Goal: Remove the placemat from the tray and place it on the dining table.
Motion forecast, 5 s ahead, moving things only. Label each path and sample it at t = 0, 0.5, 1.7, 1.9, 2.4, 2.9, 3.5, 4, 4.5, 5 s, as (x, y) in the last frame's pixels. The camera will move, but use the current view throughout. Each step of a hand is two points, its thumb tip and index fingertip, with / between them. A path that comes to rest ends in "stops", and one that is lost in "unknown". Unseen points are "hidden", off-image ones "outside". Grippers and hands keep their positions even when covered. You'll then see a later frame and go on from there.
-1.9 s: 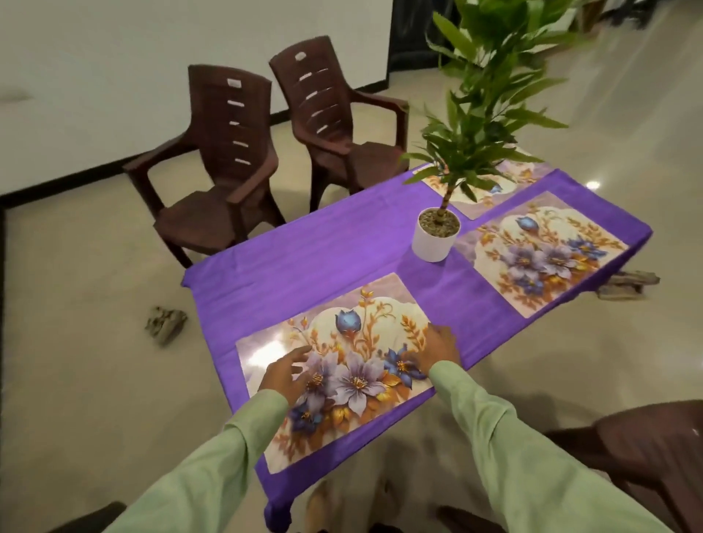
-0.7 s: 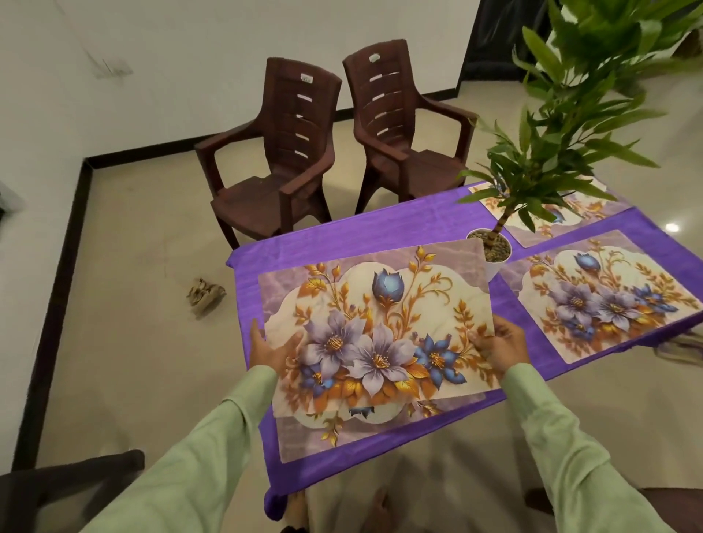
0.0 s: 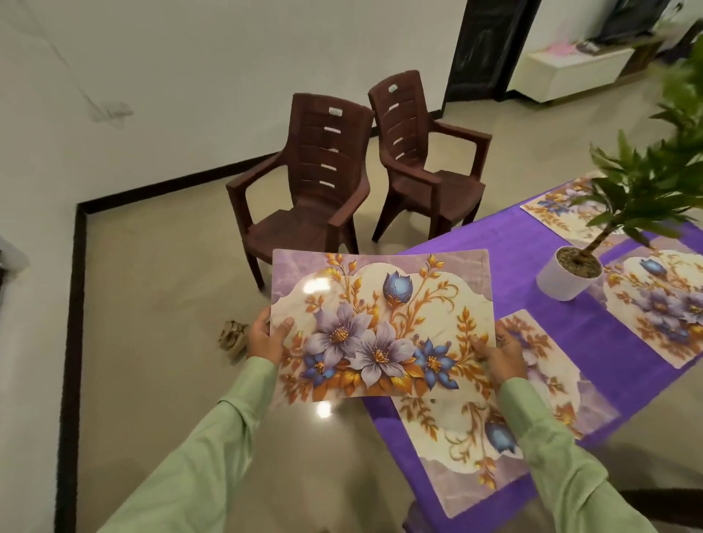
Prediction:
floral placemat: (382, 324) (349, 253) (436, 204) (450, 208) (469, 220) (446, 245) (438, 269) stops
left hand: (290, 322)/(282, 305) (279, 239)/(278, 228) (426, 169)/(434, 166) (451, 168)/(462, 163) (498, 183)/(506, 181) (503, 219)/(512, 224) (481, 242)/(507, 251) (461, 243)/(481, 254) (461, 243)/(482, 254) (462, 248)/(481, 260)
right hand: (471, 342)/(472, 329) (423, 285)/(428, 275) (447, 262)/(460, 269) (450, 272)/(464, 278) (431, 263)/(439, 269) (385, 259)/(387, 263) (381, 277)/(375, 294) (408, 267)/(409, 286) stops

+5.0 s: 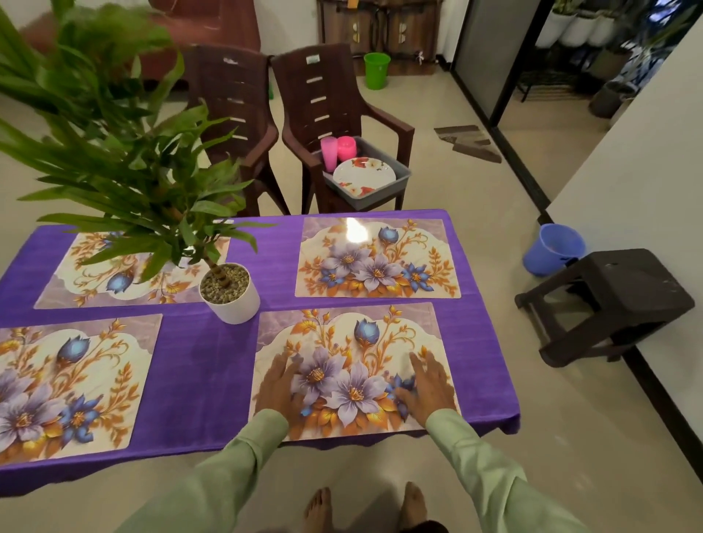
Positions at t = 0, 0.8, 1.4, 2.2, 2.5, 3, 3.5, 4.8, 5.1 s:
floral placemat: (376, 257) (376, 257) (376, 257) (388, 252) (386, 213) (362, 164) (359, 154) (373, 240) (374, 243)
left hand: (303, 389)/(298, 356) (466, 294)/(453, 280) (430, 259)/(418, 250) (424, 225)/(410, 220) (397, 202)/(377, 195) (344, 159)/(308, 174) (378, 142)/(378, 176) (412, 229)/(452, 253) (402, 223)/(417, 239)
right hand: (398, 386)/(414, 353) (527, 276)/(519, 252) (464, 225)/(456, 213) (430, 220)/(422, 206) (414, 162)/(405, 162) (370, 102)/(361, 99) (325, 87)/(320, 92) (312, 247)/(299, 267) (350, 231)/(338, 248)

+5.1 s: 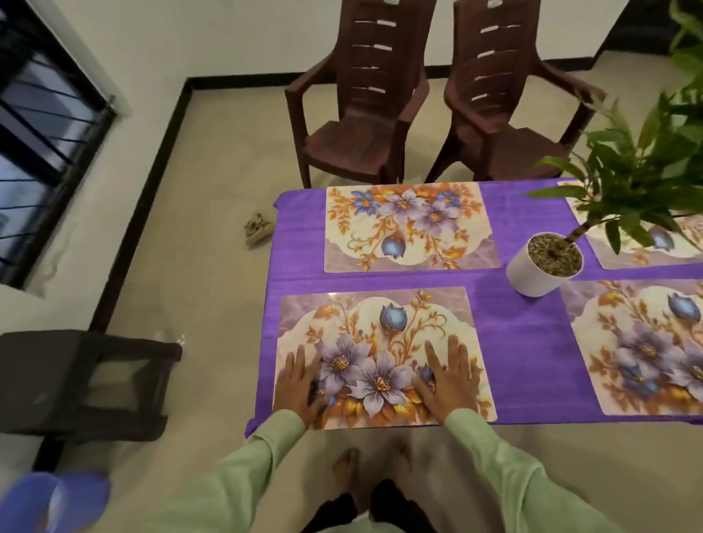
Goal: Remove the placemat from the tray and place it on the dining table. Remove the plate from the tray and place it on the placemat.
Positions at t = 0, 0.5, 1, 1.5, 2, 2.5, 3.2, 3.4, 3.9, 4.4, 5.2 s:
floral placemat: (379, 355) (366, 354) (367, 355) (364, 356) (372, 346) stops
white plate with roses: outside outside outside outside outside outside outside outside outside outside (543, 382)
left hand: (331, 403)/(319, 353) (308, 393)/(298, 350) (310, 391)/(299, 347) (308, 361)/(309, 337) (356, 359)/(371, 346) outside outside outside outside (465, 483)/(483, 499) (493, 311)/(496, 312)
right hand: (414, 374)/(429, 342) (398, 371)/(416, 338) (399, 371)/(419, 339) (415, 361)/(431, 334) (434, 410)/(461, 395) outside outside outside outside outside (617, 447)/(618, 434)

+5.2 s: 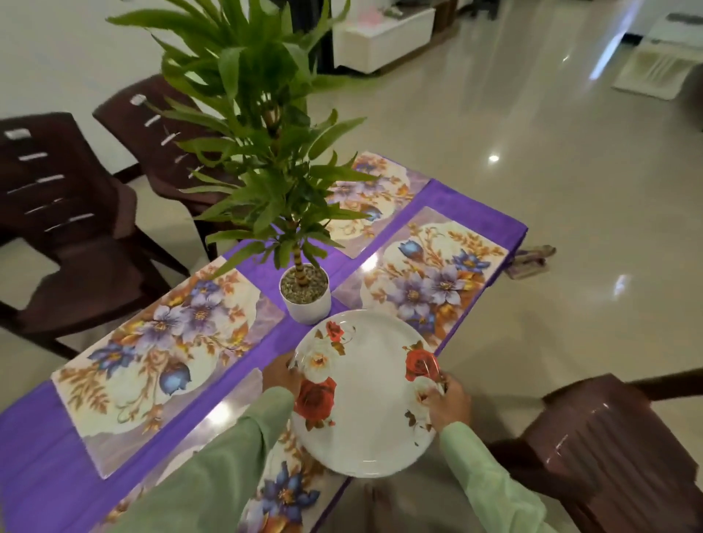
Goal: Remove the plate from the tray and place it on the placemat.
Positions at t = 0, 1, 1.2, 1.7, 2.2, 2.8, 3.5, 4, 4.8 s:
white plate with roses: (365, 392) (367, 373) (318, 406) outside outside outside outside stops
white plate with roses: hidden (336, 432) (336, 432) (336, 432) (336, 432) (336, 432) (382, 376) (394, 351) (435, 257)
left hand: (294, 367)/(301, 362) (273, 401)/(262, 379) (235, 428)/(213, 412) outside outside outside (310, 401)/(295, 387) (327, 390)/(306, 390) (386, 290)/(372, 284)
right hand: (436, 392)/(432, 380) (434, 348)/(430, 327) (393, 368)/(389, 348) (263, 474)/(259, 451) (261, 477)/(261, 450) (276, 456)/(270, 426) (412, 339)/(411, 320) (426, 305)/(412, 290) (473, 237)/(460, 230)

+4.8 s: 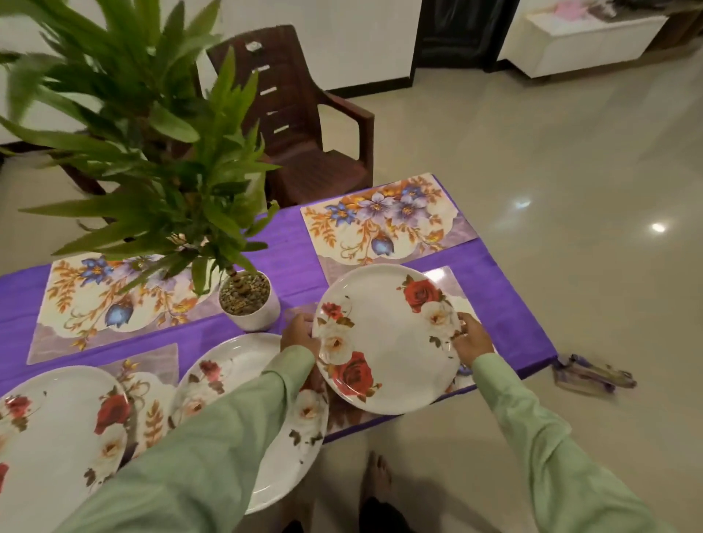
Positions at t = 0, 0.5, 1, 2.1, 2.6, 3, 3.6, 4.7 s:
white plate with roses: (247, 423) (247, 423) (247, 423) (264, 414) (226, 409) (63, 438) outside outside
left hand: (321, 341)/(315, 325) (320, 348)/(316, 335) (310, 348)/(305, 337) (195, 408)/(176, 396) (117, 417)/(104, 399) outside outside outside
right hand: (457, 335)/(450, 318) (451, 335)/(449, 320) (435, 340)/(442, 311) (302, 419)/(330, 396) (275, 383)/(288, 376) (109, 389)/(119, 379) outside outside

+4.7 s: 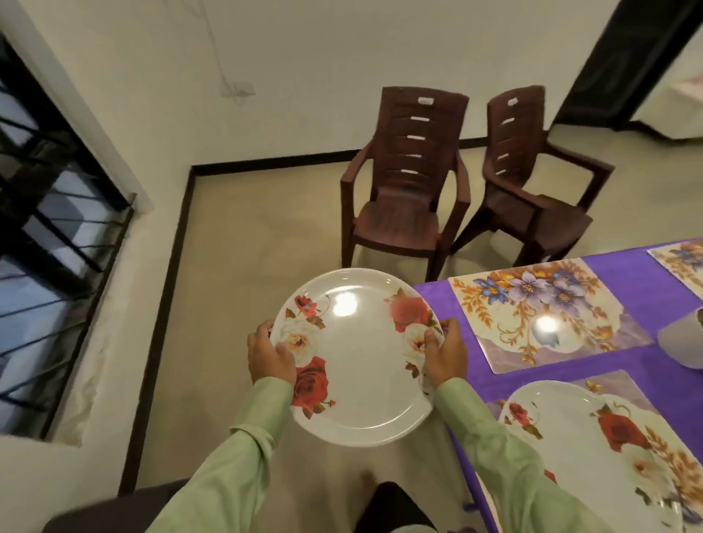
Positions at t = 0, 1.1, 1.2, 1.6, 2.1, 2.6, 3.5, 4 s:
white plate with roses: (356, 356) (464, 193) (479, 194) (543, 214) (617, 262) (639, 271) (616, 257) (551, 282)
left hand: (276, 348)/(276, 326) (442, 159)/(449, 156) (460, 159)/(469, 158) (536, 179)/(547, 179) (616, 230)/(625, 234) (652, 247)/(659, 252) (641, 243)/(654, 250) (599, 273)/(610, 287)
right hand: (432, 329)/(436, 329) (515, 215)/(536, 220) (529, 220)/(549, 228) (585, 249)/(594, 261) (639, 291)/(638, 309) (633, 296)/(637, 310) (597, 284)/(604, 286) (504, 296)/(510, 303)

